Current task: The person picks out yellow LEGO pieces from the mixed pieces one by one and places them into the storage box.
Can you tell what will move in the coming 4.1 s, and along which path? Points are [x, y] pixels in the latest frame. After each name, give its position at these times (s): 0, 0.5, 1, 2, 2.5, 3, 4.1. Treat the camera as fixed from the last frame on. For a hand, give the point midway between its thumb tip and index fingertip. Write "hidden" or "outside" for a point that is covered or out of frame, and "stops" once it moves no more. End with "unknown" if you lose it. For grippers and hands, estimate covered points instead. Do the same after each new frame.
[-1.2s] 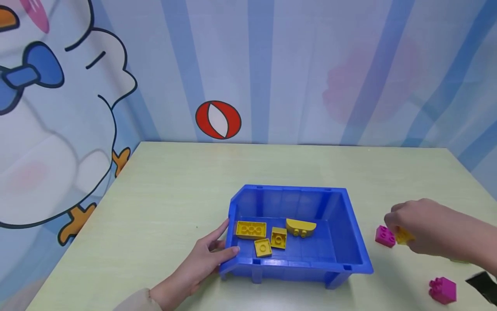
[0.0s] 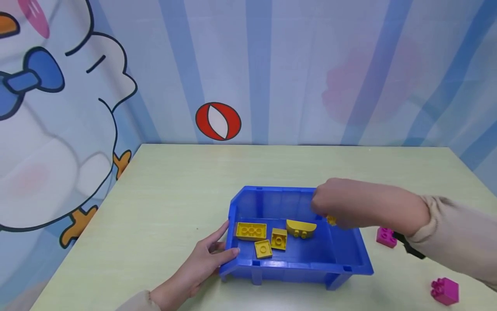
small yellow LEGO brick: [332, 220] [303, 235] [302, 242] [301, 254] [301, 258] [298, 259] [302, 254]
right hand: [322, 219] [300, 231] [294, 236] [298, 245] [298, 250] [298, 253] unknown

